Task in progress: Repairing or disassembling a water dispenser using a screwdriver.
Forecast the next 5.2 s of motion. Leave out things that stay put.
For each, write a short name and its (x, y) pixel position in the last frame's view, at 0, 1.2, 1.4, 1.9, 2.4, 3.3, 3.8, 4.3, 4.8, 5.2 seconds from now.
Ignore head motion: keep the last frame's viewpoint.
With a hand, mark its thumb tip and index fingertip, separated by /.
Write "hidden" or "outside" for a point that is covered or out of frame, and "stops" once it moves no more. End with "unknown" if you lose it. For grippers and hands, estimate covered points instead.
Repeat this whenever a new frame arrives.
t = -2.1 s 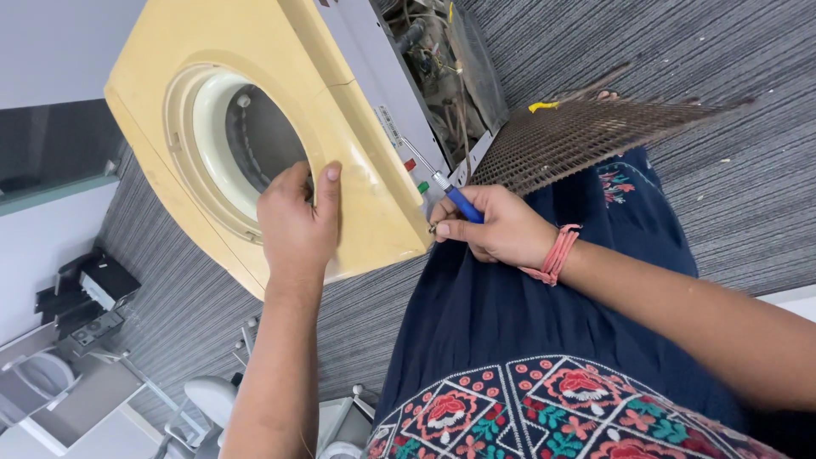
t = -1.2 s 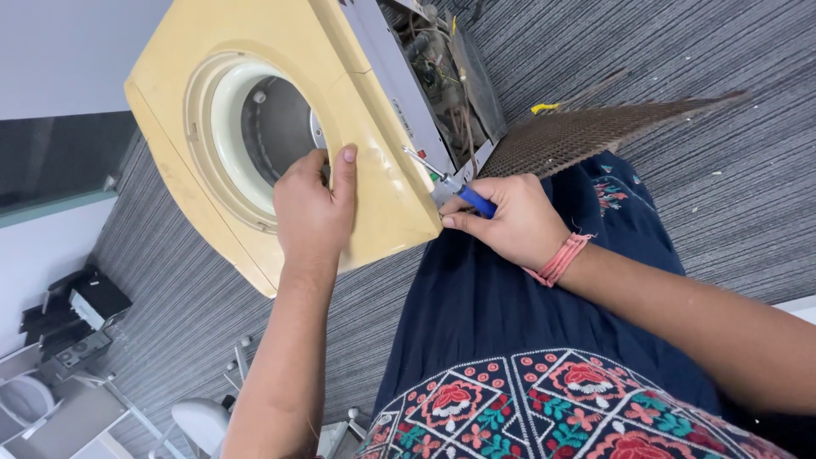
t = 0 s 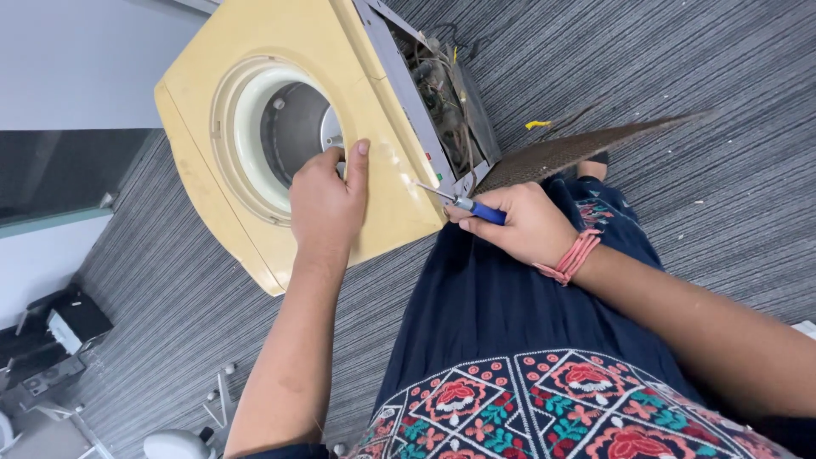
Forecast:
blue-handled screwdriver: (467, 204) (450, 228) (465, 218) (453, 232) (470, 214) (500, 187) (528, 165) (517, 182) (522, 204) (521, 209)
left hand: (364, 143)/(348, 165) (359, 144)/(345, 162) (360, 144)/(345, 163) (361, 144)/(346, 163) (360, 142)/(345, 156) (443, 231)/(446, 202) (447, 227)/(451, 201) (457, 216)/(459, 197) (456, 217)/(456, 204) (455, 218)/(456, 205)
right hand: (463, 224)/(457, 213) (460, 239)/(444, 212) (464, 235)/(454, 218) (470, 241)/(448, 221) (471, 229)/(455, 214) (490, 228)/(464, 205) (526, 193)/(512, 174) (550, 193)/(506, 170) (544, 217)/(515, 195) (543, 220)/(516, 200)

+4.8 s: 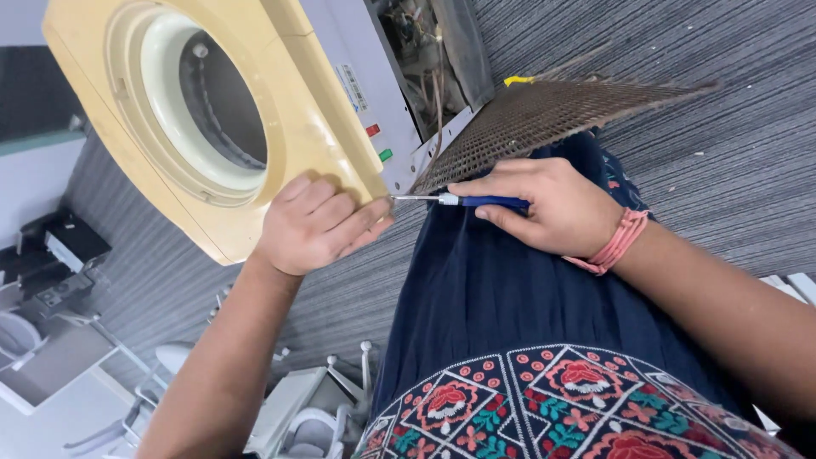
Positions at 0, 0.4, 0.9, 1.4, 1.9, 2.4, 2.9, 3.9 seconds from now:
blue-handled screwdriver: (459, 200) (461, 203) (457, 202) (446, 201) (447, 214) (437, 203) (439, 220) (446, 227)
small metal screw: (391, 198) (393, 200) (391, 200) (388, 203) (384, 214) (379, 225) (375, 236) (375, 236)
left hand: (385, 213)/(381, 202) (387, 212)/(385, 200) (387, 210)/(382, 201) (385, 214)/(378, 202) (387, 225)/(361, 195) (383, 239)/(369, 210) (379, 243)/(364, 218) (382, 246)/(358, 209)
right hand: (482, 216)/(452, 189) (483, 216)/(455, 193) (479, 214)/(451, 191) (482, 213)/(446, 192) (464, 245)/(443, 208) (458, 217)/(453, 192) (451, 230)/(457, 211) (443, 231)/(445, 251)

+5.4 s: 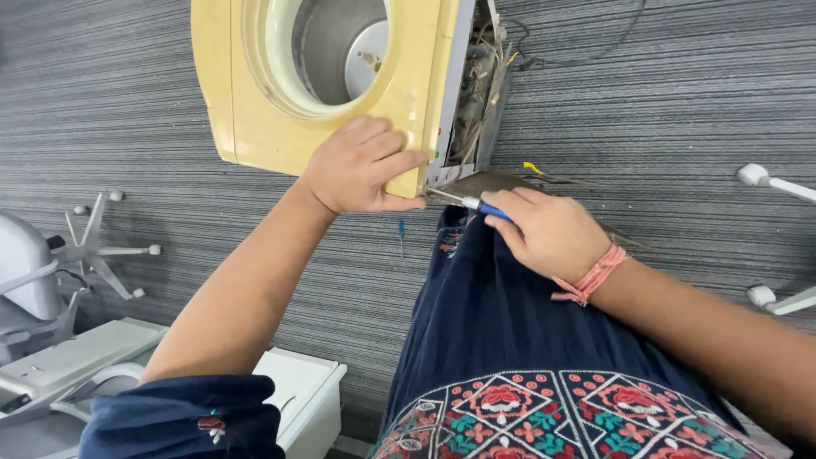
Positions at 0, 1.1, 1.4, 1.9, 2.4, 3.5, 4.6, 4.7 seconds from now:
blue-handled screwdriver: (476, 205) (479, 203) (483, 202) (516, 205) (622, 254) (693, 310) outside outside
handful of small screws: hidden hidden hidden hidden hidden (470, 174) outside outside
left hand: (424, 203)/(426, 152) (431, 207)/(428, 159) (431, 207)/(430, 160) (417, 102)/(385, 62) (431, 86)/(400, 91) (476, 141)/(496, 129) outside outside
right hand: (487, 220)/(486, 198) (485, 214)/(512, 214) (486, 203)/(511, 228) (524, 208)/(551, 242) (621, 268)/(618, 301) (681, 324)/(660, 332) outside outside

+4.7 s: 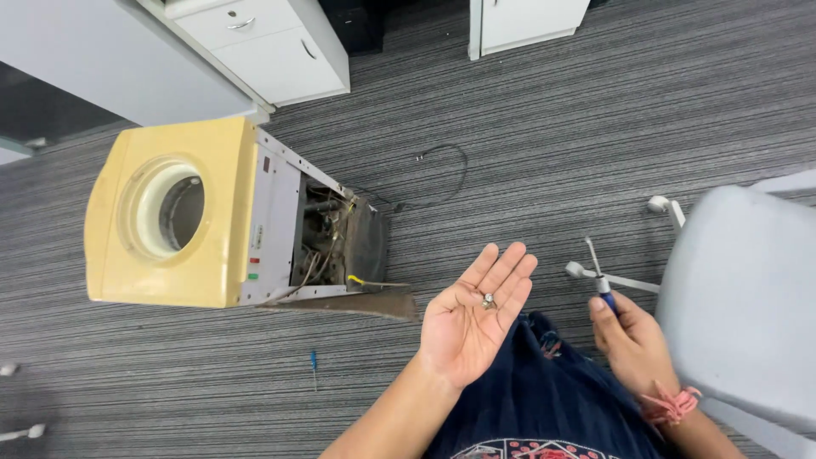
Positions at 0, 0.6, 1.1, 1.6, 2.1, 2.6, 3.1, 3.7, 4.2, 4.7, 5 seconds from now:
blue-handled screwdriver: (603, 286) (522, 170) (502, 114) (468, 129) (316, 120) (259, 138) (263, 138) (247, 144) (257, 144) (271, 152) (271, 148)
handful of small screws: (488, 301) (512, 181) (517, 141) hidden hidden hidden hidden hidden (236, 181) (262, 171) (259, 159)
left hand: (480, 297)/(495, 248) (480, 150)/(521, 134) (491, 131)/(495, 108) (469, 160)/(466, 153) (312, 193)/(313, 185) (227, 173)/(153, 165) (241, 164)/(165, 151) (231, 161)/(164, 156) (193, 197)/(201, 171) (250, 173)/(226, 164) (233, 163)/(222, 145)
right hand: (598, 301)/(592, 317) (519, 189)/(522, 177) (519, 135)/(508, 126) (486, 145)/(486, 140) (329, 160)/(327, 160) (255, 161)/(257, 161) (251, 160)/(256, 159) (243, 158)/(249, 158) (263, 163)/(266, 162) (278, 162)/(278, 154) (275, 151)/(263, 151)

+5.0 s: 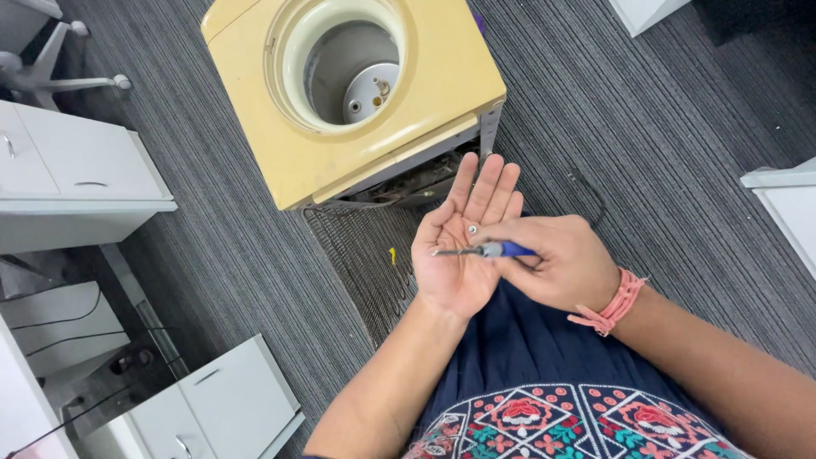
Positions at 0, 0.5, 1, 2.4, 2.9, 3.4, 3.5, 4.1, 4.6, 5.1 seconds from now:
blue-handled screwdriver: (492, 250) (492, 234) (526, 190) (558, 177) (535, 190) (485, 229) (490, 229) (502, 212) (494, 229) (567, 98)
handful of small screws: (473, 231) (477, 251) hidden (456, 269) (463, 245) (463, 255) (463, 256) (464, 267) (447, 238) (431, 209)
small metal screw: hidden hidden (500, 221) (510, 213) (500, 224) (497, 232) (497, 233) (493, 242) (490, 244) (525, 122)
left hand: (452, 204)/(476, 154) (427, 200)/(487, 163) (483, 220)/(502, 210) (452, 225)/(477, 220) (456, 235)/(477, 204) (472, 228)/(492, 204) (478, 232)/(496, 205) (480, 236)/(496, 234) (483, 233)/(498, 238) (427, 179)/(442, 174)
right hand: (490, 259)/(484, 238) (495, 253)/(484, 227) (510, 220)/(503, 215) (511, 224)/(515, 211) (505, 235)/(510, 224) (490, 250)/(484, 219) (494, 254)/(487, 225) (494, 245)/(502, 236) (492, 252)/(496, 234) (524, 129)/(527, 131)

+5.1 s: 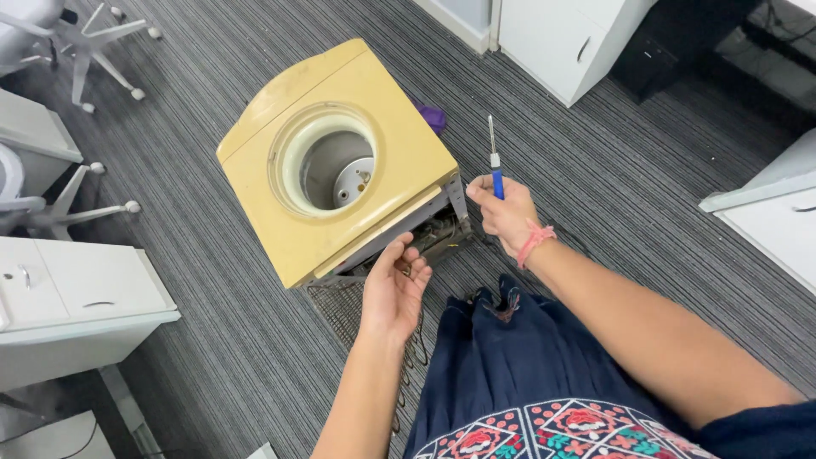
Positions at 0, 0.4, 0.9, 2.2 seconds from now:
blue-handled screwdriver: (495, 163) (488, 157) (479, 245) (675, 165)
handful of small screws: (405, 269) (407, 286) hidden hidden
left hand: (398, 243)/(409, 238) (396, 261)/(404, 254) (449, 266)/(462, 249) (603, 218)/(611, 220)
right hand: (468, 191)/(471, 193) (463, 182)/(466, 181) (468, 266)/(473, 261) (683, 175)/(674, 172)

